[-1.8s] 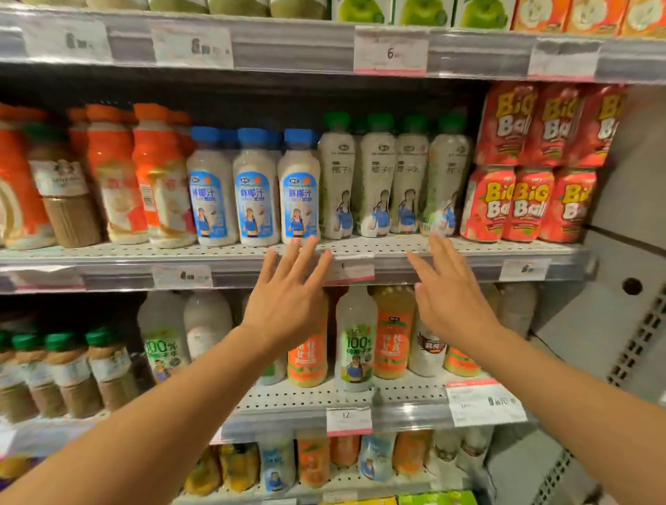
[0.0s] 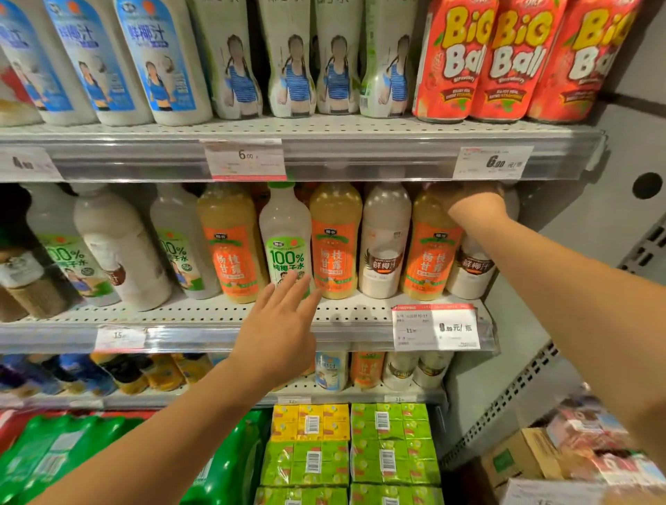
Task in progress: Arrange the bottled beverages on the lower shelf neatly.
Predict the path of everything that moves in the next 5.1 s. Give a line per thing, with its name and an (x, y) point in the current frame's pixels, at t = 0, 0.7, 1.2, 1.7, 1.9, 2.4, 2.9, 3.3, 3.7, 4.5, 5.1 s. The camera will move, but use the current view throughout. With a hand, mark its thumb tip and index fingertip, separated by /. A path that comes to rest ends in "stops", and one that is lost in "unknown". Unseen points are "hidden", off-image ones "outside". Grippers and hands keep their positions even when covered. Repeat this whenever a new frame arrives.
large mango drink bottle with orange label: (432, 245) (440, 264) (281, 341) (190, 349) (182, 342) (159, 350) (162, 333) (223, 275) (270, 254) (291, 256) (287, 255)
green-capped coconut water bottle: (286, 239) (286, 239) (286, 239) (286, 239) (286, 239) (285, 249) (290, 269) (344, 327) (377, 331) (374, 333) (362, 332)
left hand: (305, 329)/(318, 282) (344, 339)/(358, 291) (308, 359)/(284, 264) (217, 358)/(208, 279) (193, 350)/(184, 280) (172, 358)/(151, 291) (179, 349)/(144, 277) (241, 303)/(209, 224) (286, 269)/(262, 208) (309, 247)/(289, 196) (292, 256)/(291, 201)
right hand: (447, 191)/(457, 187) (431, 229)/(448, 222) (268, 261)/(289, 258) (145, 289)/(190, 276) (248, 239)/(281, 221) (247, 200)/(290, 202) (274, 230)/(287, 226) (330, 268)/(337, 259) (367, 282)/(370, 271) (365, 290)/(368, 275) (349, 289)/(354, 274)

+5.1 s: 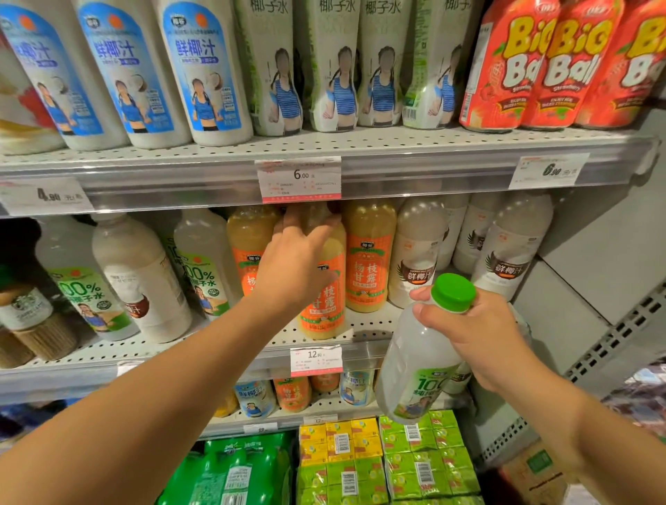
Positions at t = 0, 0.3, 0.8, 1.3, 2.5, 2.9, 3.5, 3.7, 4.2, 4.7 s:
large mango drink bottle with orange label: (323, 273) (319, 267) (316, 257) (317, 264) stops
green-capped coconut water bottle: (421, 351) (420, 352) (417, 366) (270, 390) (37, 410) (45, 405) (119, 306) (154, 297) (178, 283) (187, 272)
white coconut milk bottle with brown logo: (140, 278) (140, 278) (140, 278) (140, 278) (151, 277) (144, 286) (192, 396) (230, 414) (265, 423) (252, 419)
left hand: (333, 275)/(329, 217) (328, 262)/(314, 236) (341, 270)/(332, 240) (285, 419)/(246, 335) outside outside (41, 345)/(1, 274) (107, 315)/(65, 259) (147, 286)/(110, 243) (150, 303)/(144, 246)
right hand: (413, 308)/(414, 291) (408, 308)/(412, 292) (399, 318)/(404, 308) (224, 344)/(239, 323) (62, 218)/(111, 224) (80, 247)/(103, 234) (121, 368)/(120, 336) (171, 389)/(166, 355) (225, 392)/(223, 362) (209, 388)/(204, 360)

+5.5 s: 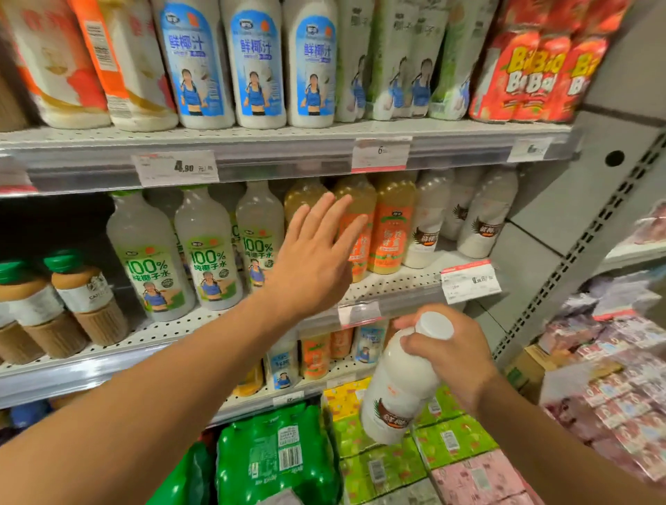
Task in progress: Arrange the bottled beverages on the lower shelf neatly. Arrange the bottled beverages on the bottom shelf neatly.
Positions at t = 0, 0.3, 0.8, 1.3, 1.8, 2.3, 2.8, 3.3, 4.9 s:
white coconut milk bottle with brown logo: (404, 380) (478, 347) (492, 234) (448, 231) (450, 231) (443, 227) (439, 225) (446, 235) (446, 235)
left hand: (341, 264)/(356, 217) (416, 206)/(439, 165) (442, 180)/(470, 133) (440, 180)/(470, 134) (444, 180)/(474, 132) (440, 184)/(472, 132) (440, 180)/(472, 132) (445, 183)/(474, 135) (353, 434)/(336, 400)
right hand: (403, 344)/(398, 323) (505, 305)/(502, 288) (529, 205)/(534, 188) (471, 193)/(467, 195) (461, 213)/(484, 191) (457, 214)/(460, 171) (458, 229)/(460, 200) (458, 272)/(454, 235) (387, 336)/(392, 322)

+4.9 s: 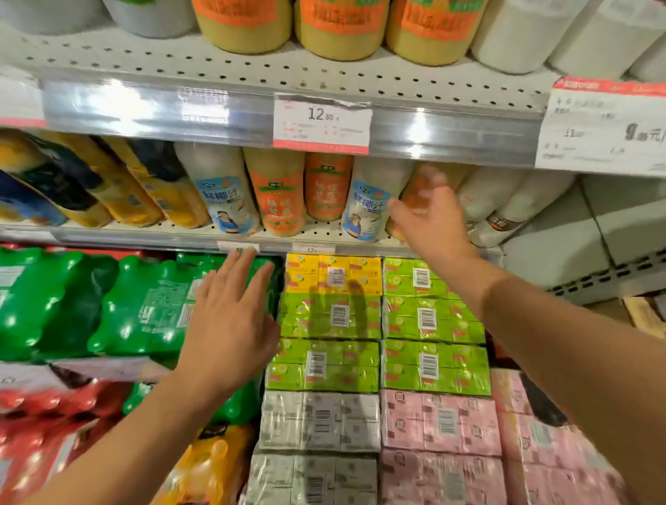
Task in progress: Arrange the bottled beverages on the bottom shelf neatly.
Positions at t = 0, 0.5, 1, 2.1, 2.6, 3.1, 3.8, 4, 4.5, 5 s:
blue-capped coconut juice bottle: (373, 200) (376, 201) (379, 202) (141, 228) (82, 237) (92, 231) (165, 233) (186, 231) (192, 239) (197, 245)
mango drink bottle with orange label: (278, 193) (278, 193) (278, 193) (278, 193) (273, 194) (268, 196) (295, 201) (325, 209) (374, 197) (362, 199)
left hand: (267, 324)/(262, 270) (245, 357)/(241, 308) (262, 350)/(260, 293) (155, 261)/(135, 174) (103, 272)/(68, 181) (101, 230)/(96, 188) (189, 226)/(160, 211) (203, 227)/(178, 213) (218, 234)/(182, 223) (225, 232)/(186, 218)

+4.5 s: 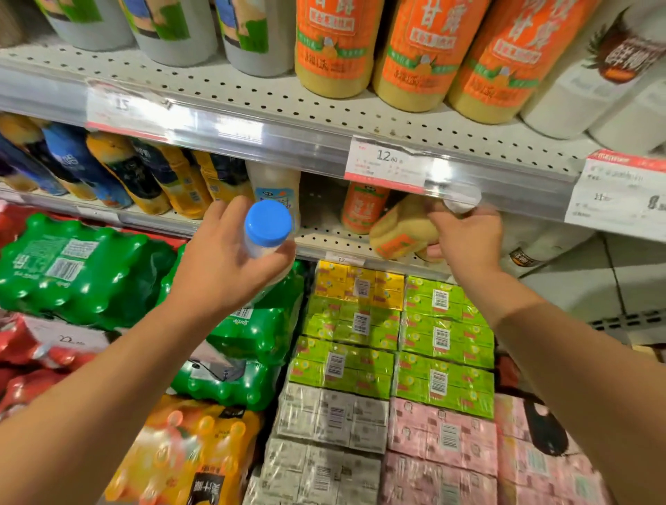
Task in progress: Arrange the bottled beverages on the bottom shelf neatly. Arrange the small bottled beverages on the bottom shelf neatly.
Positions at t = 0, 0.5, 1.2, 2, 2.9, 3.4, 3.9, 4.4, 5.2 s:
blue-capped coconut juice bottle: (266, 245) (270, 250) (263, 251) (270, 243) (328, 241) (331, 204) (332, 194) (330, 198) (318, 211)
mango drink bottle with orange label: (414, 224) (402, 223) (406, 214) (404, 208) (400, 218) stops
left hand: (294, 245)/(261, 231) (299, 244)/(267, 227) (290, 248)/(267, 218) (294, 250)/(268, 222) (356, 258)/(346, 222) (338, 217)/(332, 182) (316, 215)/(321, 172) (310, 215)/(331, 169) (103, 181)/(138, 127)
right hand: (428, 209)/(433, 225) (409, 203)/(425, 218) (395, 198)/(448, 183) (401, 186)/(448, 176) unknown

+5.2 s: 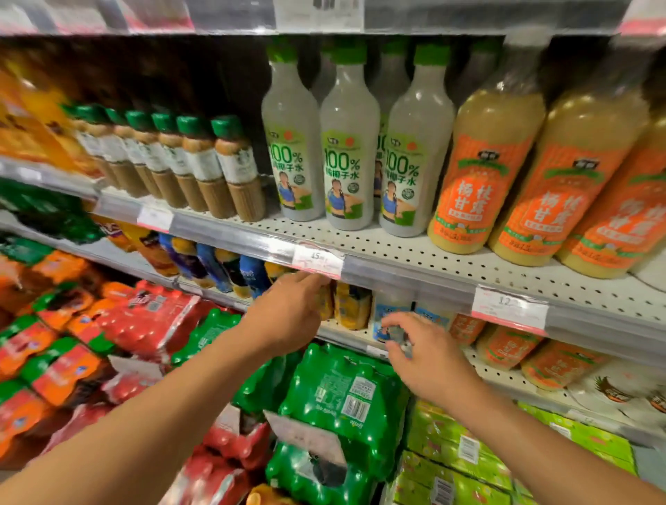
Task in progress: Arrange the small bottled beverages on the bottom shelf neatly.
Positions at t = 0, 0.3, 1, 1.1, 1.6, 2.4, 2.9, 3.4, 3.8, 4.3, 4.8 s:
small blue bottle with gold cap: hidden (220, 265) (220, 265) (220, 265) (220, 265) (220, 265) (232, 271) (218, 269) (224, 273) (147, 268) (120, 249)
small yellow bottle with dark label and white cap: hidden (193, 261) (193, 261) (193, 261) (193, 261) (193, 261) (195, 261) (190, 259) (190, 262) (135, 260) (96, 274)
left hand: (309, 309)/(330, 274) (245, 291)/(261, 247) (210, 279)/(250, 240) (211, 283)/(252, 240) (204, 282)/(234, 240) (144, 299)/(162, 268) (175, 261)/(180, 235) (171, 252)/(172, 233) (173, 256)/(174, 240) (109, 255)/(106, 243) (73, 264)/(70, 254)
right hand: (386, 341)/(376, 319) (384, 295)/(374, 244) (371, 307)/(378, 251) (367, 309)/(377, 252) (299, 281)/(322, 239) (216, 317)/(221, 288) (241, 274)/(255, 270) (230, 261)/(235, 269) (235, 269)/(242, 274) (163, 278)/(176, 268) (135, 253)/(141, 245)

